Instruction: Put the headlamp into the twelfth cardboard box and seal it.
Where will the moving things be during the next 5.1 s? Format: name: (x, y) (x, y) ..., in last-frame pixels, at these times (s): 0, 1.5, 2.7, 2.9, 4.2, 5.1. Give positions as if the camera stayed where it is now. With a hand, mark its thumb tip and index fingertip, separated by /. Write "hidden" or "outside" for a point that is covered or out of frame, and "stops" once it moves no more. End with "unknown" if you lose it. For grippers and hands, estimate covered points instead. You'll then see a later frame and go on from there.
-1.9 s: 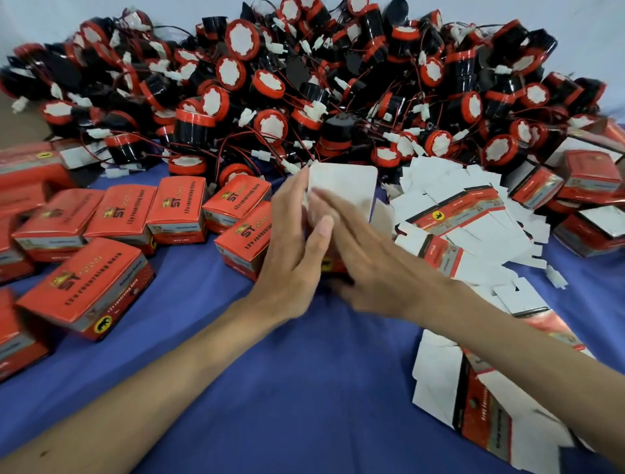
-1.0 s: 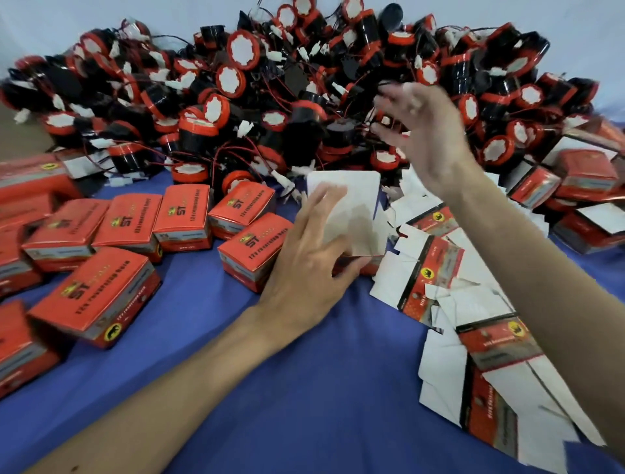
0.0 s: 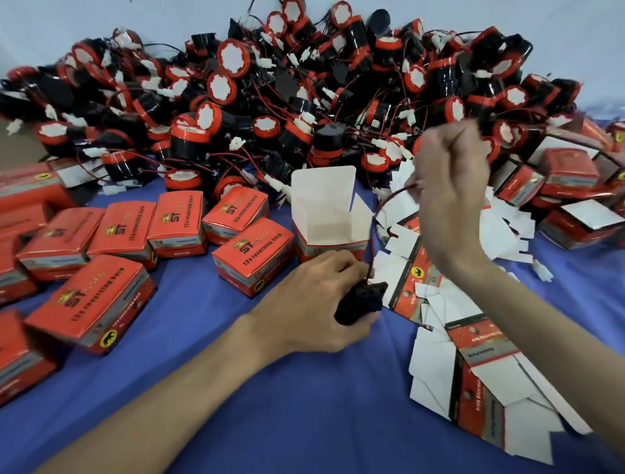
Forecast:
red cardboard box: (331, 231) (331, 231) (331, 231) (331, 231) (331, 246) (332, 242)
red and black wired headlamp: (357, 301) (365, 224) (361, 255) (354, 175) (327, 221) (330, 225)
left hand: (377, 308)/(364, 282) (352, 268)/(373, 251) (380, 277)/(383, 221) (343, 223)/(326, 185) (333, 259)/(305, 237) (339, 252)/(305, 238)
right hand: (428, 133)/(428, 155) (381, 258)/(369, 252) (389, 313)/(355, 256) (366, 227)/(344, 177) (321, 261)/(332, 226) (352, 220)/(342, 234)

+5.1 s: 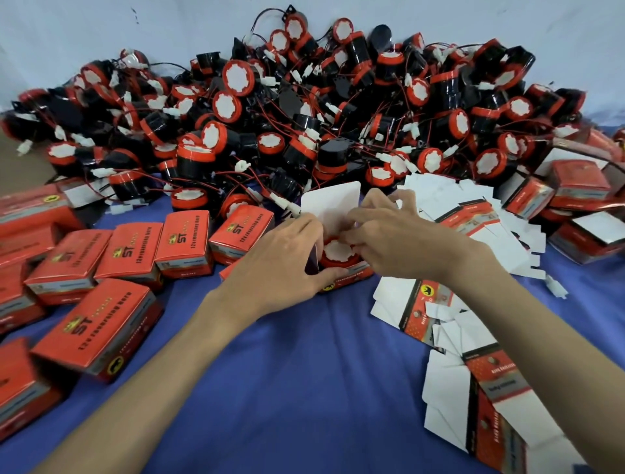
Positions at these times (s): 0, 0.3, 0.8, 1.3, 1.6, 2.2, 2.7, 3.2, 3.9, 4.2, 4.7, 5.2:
left hand: (348, 272)/(313, 257) (345, 272)/(315, 257) (342, 272)/(331, 213) (339, 236)/(344, 229) (336, 250)/(340, 230) (340, 237)/(349, 229) (334, 263)/(341, 229) (345, 284)/(342, 252) (341, 273)/(340, 260) (329, 270)/(341, 256) (340, 271)/(344, 240) (340, 271)/(346, 238)
right hand: (360, 237)/(350, 251) (366, 233)/(347, 240) (363, 224)/(347, 212) (377, 245)/(374, 263) (376, 245)/(370, 237) (379, 226)/(354, 230) (360, 263)/(357, 235) (357, 264)/(359, 247) (356, 265)/(352, 252) (364, 264)/(355, 236) (359, 257)/(352, 239) (357, 264)/(349, 246)

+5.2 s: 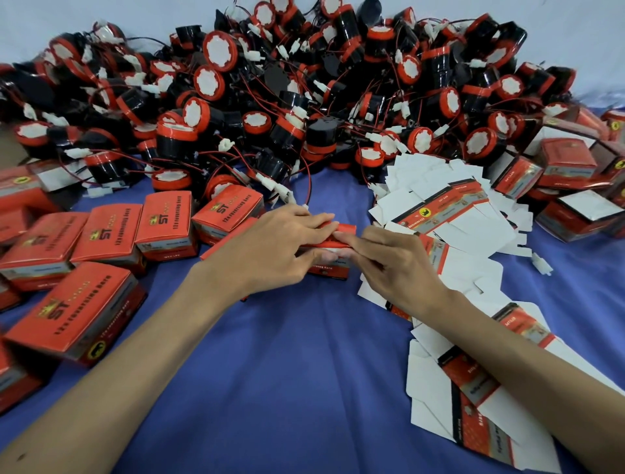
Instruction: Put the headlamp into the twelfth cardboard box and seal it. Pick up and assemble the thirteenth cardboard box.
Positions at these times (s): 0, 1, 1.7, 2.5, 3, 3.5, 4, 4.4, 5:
red cardboard box: (332, 250) (333, 254) (338, 261) (334, 253) (258, 233) (242, 241) stops
red cardboard box: (400, 306) (400, 306) (400, 306) (400, 306) (400, 306) (412, 279) (404, 264) (385, 278) (378, 250)
left hand: (329, 252)/(335, 219) (330, 252)/(339, 222) (334, 268)/(350, 231) (336, 265)/(335, 221) (271, 245)/(274, 214) (375, 267)/(361, 260) (355, 229)/(351, 258) (358, 253)/(371, 238) (346, 259)/(367, 214)
right hand: (345, 244)/(338, 226) (346, 250)/(334, 231) (342, 257)/(340, 251) (340, 257)/(334, 238) (367, 241)/(388, 209) (380, 219)/(385, 200) (375, 216)/(379, 188) (367, 230)/(355, 218) (375, 231)/(369, 222)

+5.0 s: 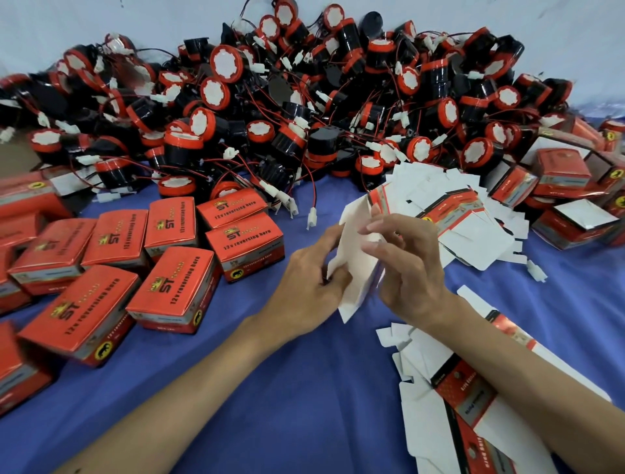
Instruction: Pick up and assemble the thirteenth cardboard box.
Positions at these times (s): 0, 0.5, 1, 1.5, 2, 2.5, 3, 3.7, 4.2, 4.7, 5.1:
red cardboard box: (361, 254) (342, 219) (342, 223) (352, 219) (351, 222) (345, 228) (338, 232) (336, 233) stops
left hand: (344, 264)/(365, 221) (308, 241)/(326, 199) (308, 244)/(335, 204) (328, 247)/(332, 208) (335, 232)/(325, 192) (325, 235)/(320, 193) (322, 226)/(318, 198) (340, 238)/(331, 199) (341, 234)/(327, 200) (337, 237)/(326, 203) (333, 235)/(321, 200)
right hand: (372, 238)/(365, 228) (372, 246)/(361, 222) (355, 231)/(358, 200) (365, 234)/(363, 189) (373, 233)/(367, 189) (360, 242)/(357, 196) (348, 244)/(351, 204) (336, 260)/(356, 196) (353, 245)/(363, 187) (347, 241)/(358, 195) (353, 239)/(356, 198)

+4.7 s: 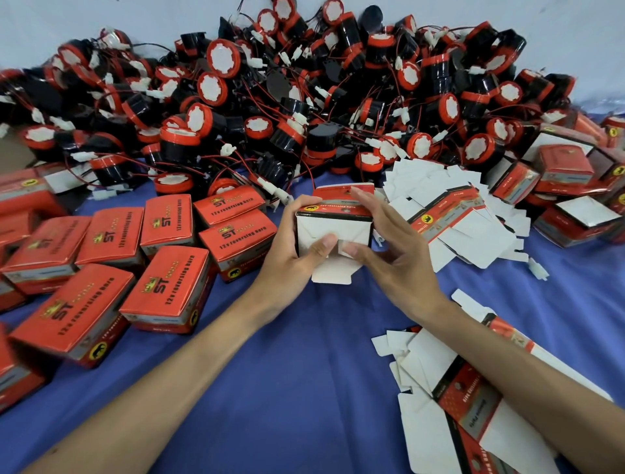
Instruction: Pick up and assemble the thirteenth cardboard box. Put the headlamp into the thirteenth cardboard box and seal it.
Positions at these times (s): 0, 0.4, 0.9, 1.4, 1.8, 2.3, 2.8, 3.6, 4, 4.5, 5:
red cardboard box: (334, 229) (329, 229) (332, 230) (340, 227) (345, 227) (342, 221) (345, 218) (353, 261) (352, 259) (332, 239) (331, 226)
left hand: (336, 235)/(325, 200) (332, 233)/(320, 197) (325, 226)/(323, 197) (332, 218)/(333, 198) (339, 239)/(332, 201) (345, 230)/(329, 192) (346, 245)/(313, 194) (354, 281)/(352, 270) (349, 287)/(345, 278) (361, 262)/(328, 225) (358, 267)/(367, 212)
right hand: (347, 239)/(358, 192) (353, 236)/(355, 195) (336, 253)/(336, 217) (352, 235)/(351, 205) (352, 235)/(367, 185) (355, 230)/(367, 183) (358, 238)/(358, 200) (369, 265)/(340, 230) (369, 195)/(353, 199) (349, 176)/(346, 188) (392, 117)/(405, 158)

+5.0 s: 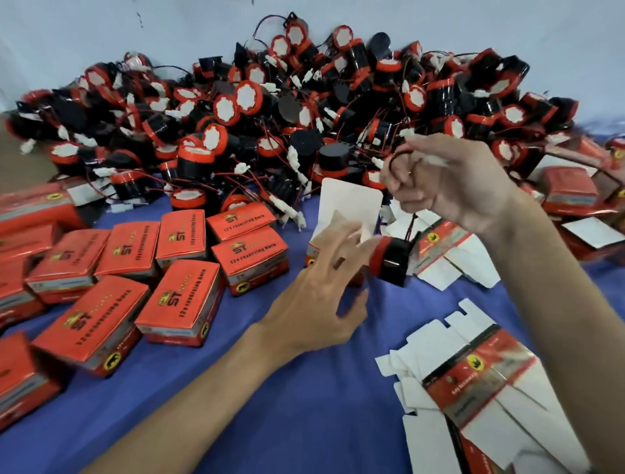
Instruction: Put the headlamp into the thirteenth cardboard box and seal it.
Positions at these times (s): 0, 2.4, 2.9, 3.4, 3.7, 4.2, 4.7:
red cardboard box: (340, 244) (340, 244) (341, 251) (354, 259) (353, 267) stops
red and black wired headlamp: (391, 260) (398, 321) (399, 240) (361, 213) (358, 232) (354, 239) (367, 238)
left hand: (364, 284)/(373, 230) (391, 321)/(410, 290) (343, 263)/(349, 227) (349, 265)/(335, 227) (345, 261)/(337, 235) (348, 267)/(338, 239) (346, 266)/(333, 219)

